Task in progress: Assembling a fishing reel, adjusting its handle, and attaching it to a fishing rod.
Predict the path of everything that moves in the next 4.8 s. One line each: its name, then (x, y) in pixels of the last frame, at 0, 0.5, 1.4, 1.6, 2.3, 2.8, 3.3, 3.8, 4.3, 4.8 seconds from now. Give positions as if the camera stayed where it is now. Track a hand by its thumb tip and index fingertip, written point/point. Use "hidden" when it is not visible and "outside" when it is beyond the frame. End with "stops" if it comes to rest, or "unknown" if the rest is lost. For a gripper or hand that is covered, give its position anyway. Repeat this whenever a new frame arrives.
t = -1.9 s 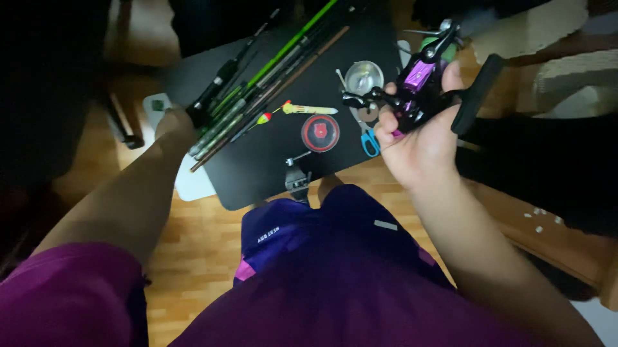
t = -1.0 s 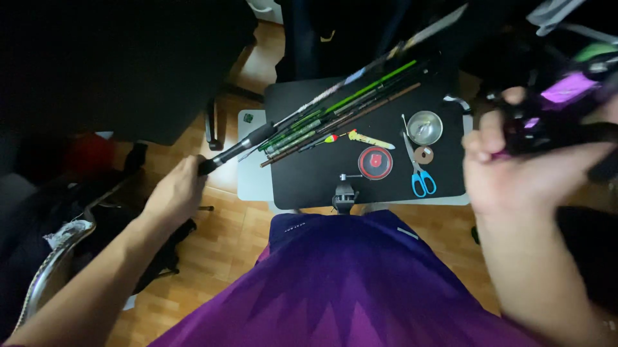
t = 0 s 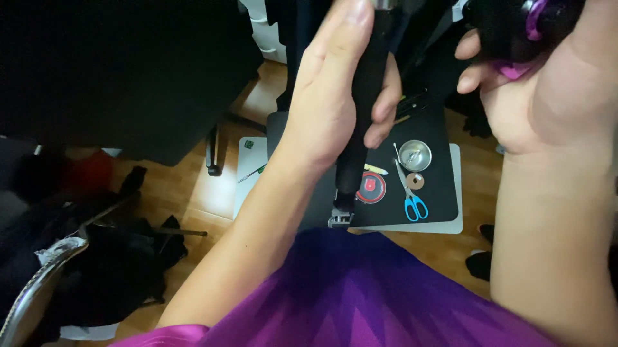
black and purple spinning reel: (526, 27) (534, 23) (500, 41) (489, 47) (468, 60) (462, 63) (449, 61) (441, 59) (408, 55) (396, 49)
fishing rod with black grip: (369, 82) (359, 90) (378, 97) (379, 104) (381, 110) (390, 113) (395, 109) (395, 108) (409, 111) (413, 101)
left hand: outside/(405, 7) (340, 6)/(376, 66) (360, 54)/(411, 41) (359, 75)/(414, 94) (363, 108)/(404, 120) (385, 129)/(401, 134) (388, 122)/(396, 120) (385, 113)/(409, 123) (410, 131)/(410, 132) (409, 106)/(435, 129)
right hand: (599, 12)/(515, 18) (586, 15)/(515, 52) (545, 15)/(523, 16) (528, 26)/(521, 10) (506, 44)/(466, 45) (495, 50)/(434, 66) (482, 42)/(433, 75) (470, 46)/(407, 61) (450, 46)/(408, 35) (421, 161)/(429, 40)

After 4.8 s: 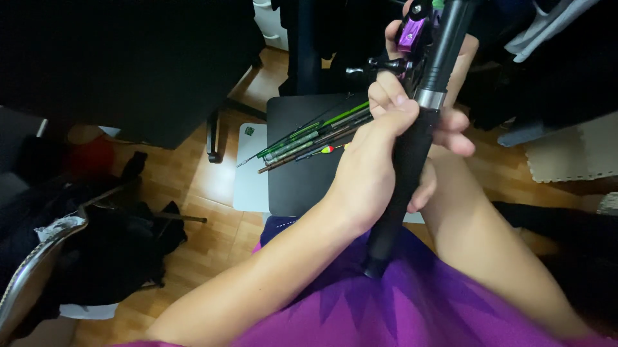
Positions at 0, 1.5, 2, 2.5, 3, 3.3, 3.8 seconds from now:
black and purple spinning reel: (412, 40) (407, 44) (404, 50) (404, 38) (423, 43) (400, 71) (392, 71)
fishing rod with black grip: (430, 99) (433, 108) (430, 117) (418, 114) (379, 125) (413, 150) (406, 160)
left hand: (426, 104)/(452, 129) (414, 117)/(446, 132) (428, 131)/(438, 155) (390, 73)/(390, 84) (398, 25)/(415, 39) (417, 30)/(412, 39) (413, 28)/(417, 27)
right hand: (433, 162)/(448, 32) (439, 128)/(395, 65) (430, 116)/(419, 39) (462, 7)/(395, 24) (458, 3)/(419, 5) (456, 11)/(431, 21) (472, 48)/(469, 26)

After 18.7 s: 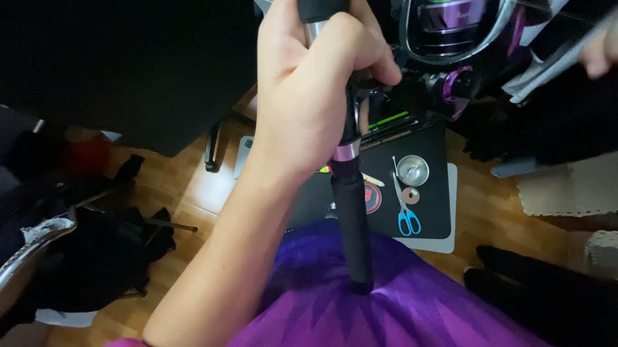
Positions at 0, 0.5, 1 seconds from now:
black and purple spinning reel: (459, 53) (470, 64) (472, 62)
left hand: (365, 32)/(370, 58) (369, 40)/(374, 69) (367, 44)/(366, 61)

